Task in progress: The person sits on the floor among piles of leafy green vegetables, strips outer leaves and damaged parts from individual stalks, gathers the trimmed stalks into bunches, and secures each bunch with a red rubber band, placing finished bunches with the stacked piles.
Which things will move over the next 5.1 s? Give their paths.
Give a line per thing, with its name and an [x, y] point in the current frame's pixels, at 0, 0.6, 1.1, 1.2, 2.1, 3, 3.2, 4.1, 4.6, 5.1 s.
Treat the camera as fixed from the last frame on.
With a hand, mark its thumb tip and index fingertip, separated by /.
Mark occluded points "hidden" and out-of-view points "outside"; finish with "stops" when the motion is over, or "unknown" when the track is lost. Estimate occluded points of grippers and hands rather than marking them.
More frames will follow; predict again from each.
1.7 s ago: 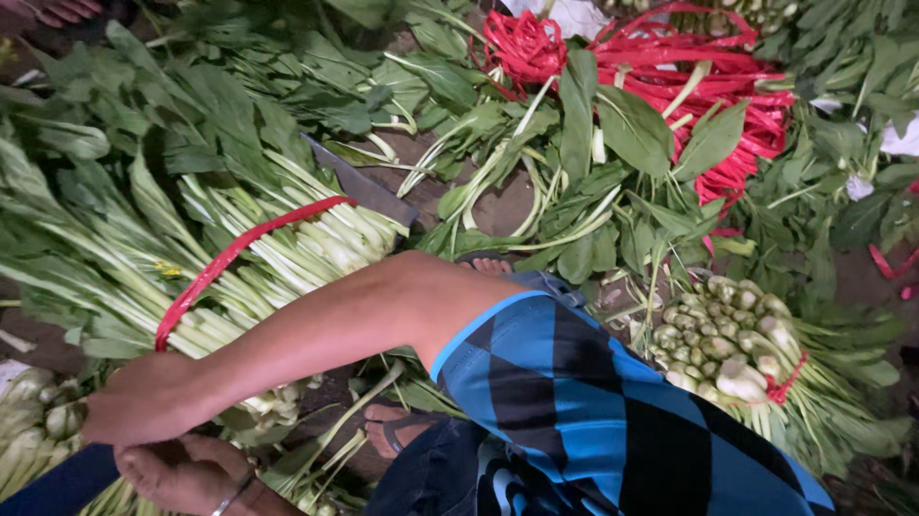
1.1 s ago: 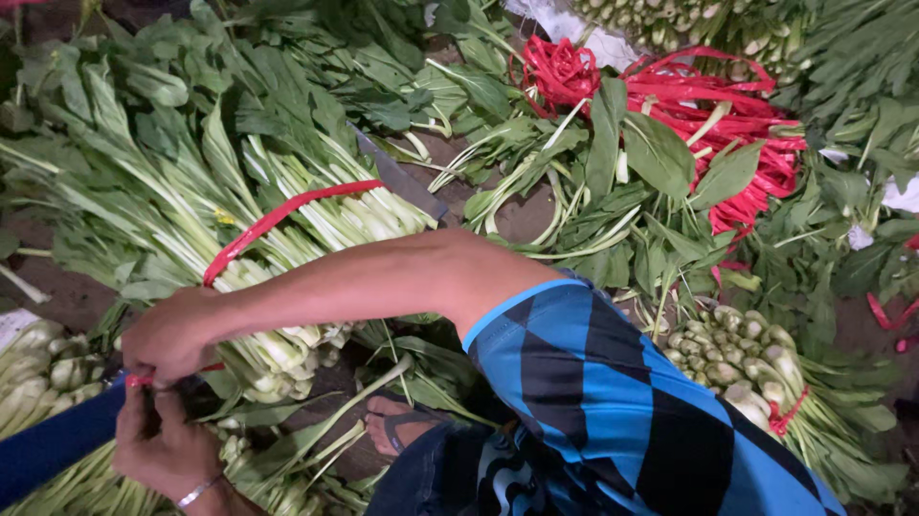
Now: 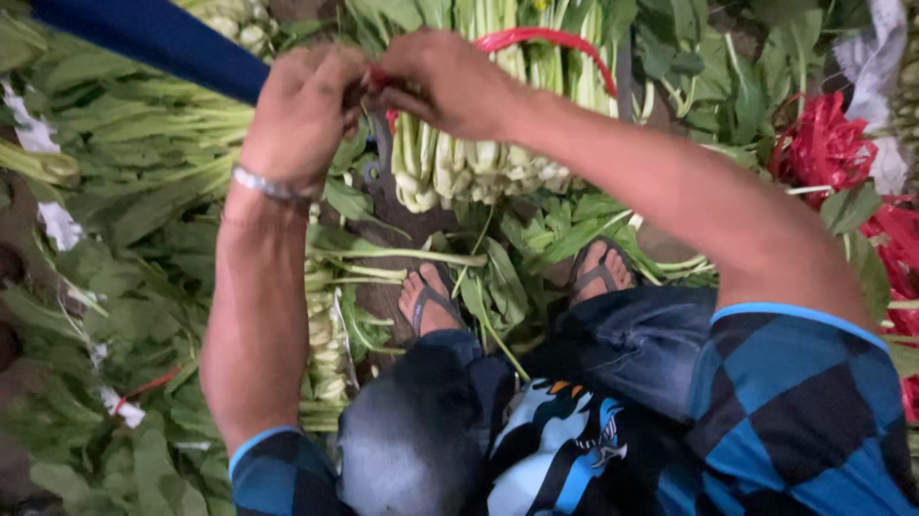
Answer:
large bunch of leafy greens: [488, 86] [483, 75] [496, 22] [472, 23] [497, 11] outside [502, 13] [496, 54] [464, 54] [459, 88]
red plastic tie strip: [495, 42] [450, 54] [487, 80] [489, 81] [437, 97] [547, 63] [559, 64] outside [597, 40] [641, 72]
left hand: [350, 63]/[359, 95] outside/[403, 6] outside outside outside [337, 13]/[342, 9] [380, 37]/[366, 29] [646, 118]/[656, 104] [576, 152]/[567, 135] [551, 161]/[549, 155]
right hand: [379, 106]/[383, 95] [464, 128]/[442, 54] [493, 67]/[477, 16] [495, 64]/[479, 21] [636, 60]/[639, 23] outside/[642, 12] outside/[642, 15] [438, 38]/[447, 77] outside/[457, 35] [753, 52]/[765, 79]

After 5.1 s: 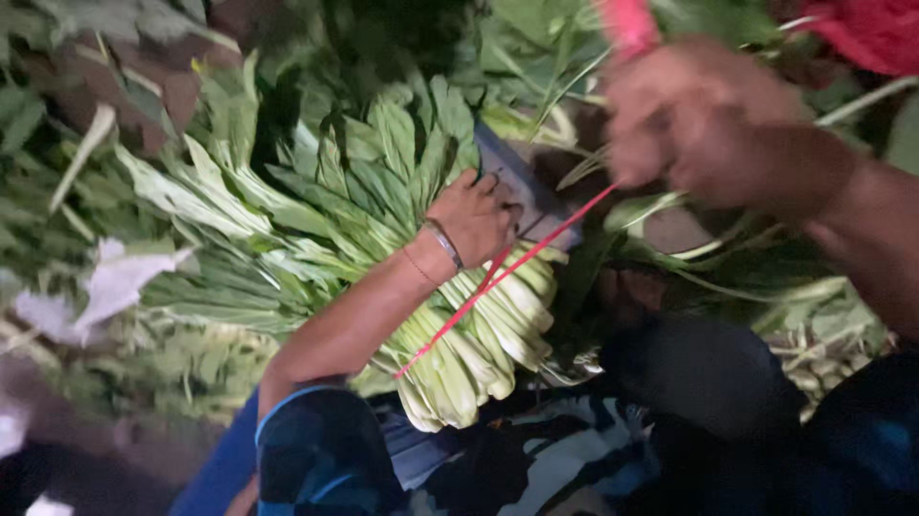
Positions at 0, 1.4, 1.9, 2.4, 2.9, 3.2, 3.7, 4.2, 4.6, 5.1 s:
large bunch of leafy greens: [388, 251] [385, 264] [400, 276] [397, 259] [392, 241] [387, 256] [368, 276] [354, 261] [380, 240] [391, 249]
red plastic tie strip: [495, 280] [495, 212] [493, 247] [502, 222] [517, 189] [509, 167] [483, 172] [467, 179] [465, 194] [491, 232]
left hand: [511, 235]/[508, 217] [444, 254]/[439, 249] [447, 247]/[438, 243] [473, 215]/[467, 203] [487, 219]/[478, 201] [493, 218]/[492, 198] [438, 246]/[433, 244] [447, 247]/[443, 240] [478, 239]/[468, 230] [464, 237]/[451, 228]
right hand: [620, 128]/[659, 148] [674, 75]/[657, 93] [549, 255]/[539, 244] [526, 228]/[524, 211] [523, 225]/[510, 219] [522, 233]/[499, 225] [471, 261]/[446, 231] [485, 235]/[472, 225] [565, 208]/[559, 176] [506, 248]/[501, 231]

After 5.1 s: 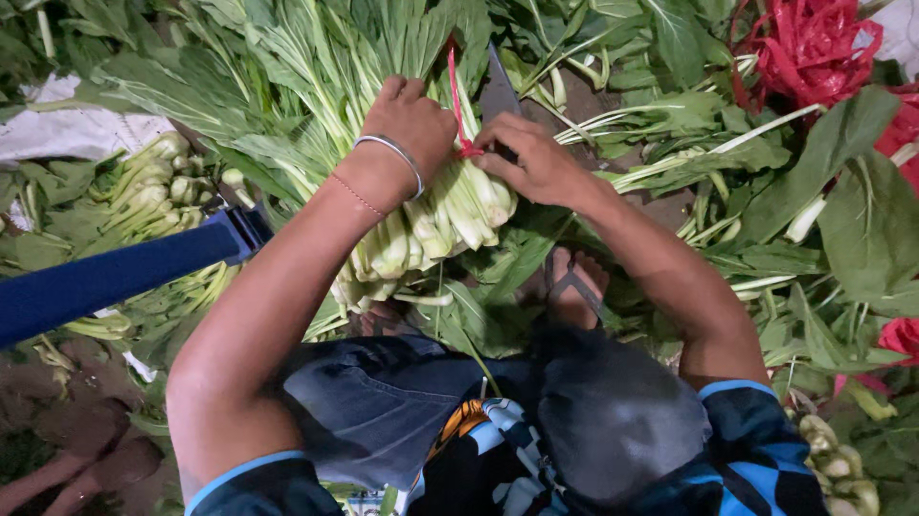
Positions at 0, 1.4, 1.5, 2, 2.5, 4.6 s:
large bunch of leafy greens: [366, 129] [341, 124] [346, 117] [337, 117] [385, 111] outside
red plastic tie strip: [467, 148] [459, 140] [462, 140] [450, 148] [508, 187] outside
left hand: [439, 148]/[430, 139] [286, 184]/[343, 165] [288, 174]/[347, 156] [283, 146]/[344, 130] [294, 119]/[351, 99] outside
right hand: [477, 161]/[477, 144] [452, 96]/[457, 77] [451, 98]/[453, 77] [440, 97]/[437, 74] [527, 130]/[496, 130] outside

